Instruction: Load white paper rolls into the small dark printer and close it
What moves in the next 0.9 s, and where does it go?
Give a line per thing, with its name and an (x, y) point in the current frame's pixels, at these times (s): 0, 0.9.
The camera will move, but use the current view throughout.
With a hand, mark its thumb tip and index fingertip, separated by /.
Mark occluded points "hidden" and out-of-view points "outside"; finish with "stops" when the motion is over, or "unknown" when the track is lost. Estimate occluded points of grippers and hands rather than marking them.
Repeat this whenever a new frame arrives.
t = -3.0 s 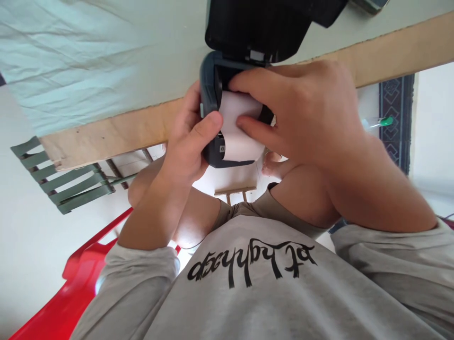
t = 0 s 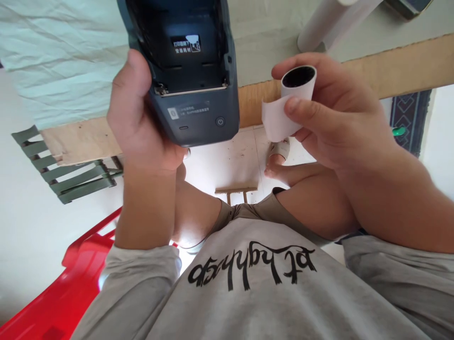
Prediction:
thin white paper roll with wide core: (294, 99) (233, 17)
left hand: (97, 50)/(170, 25) (143, 47)/(180, 57)
right hand: (276, 102)/(270, 78) (221, 50)/outside

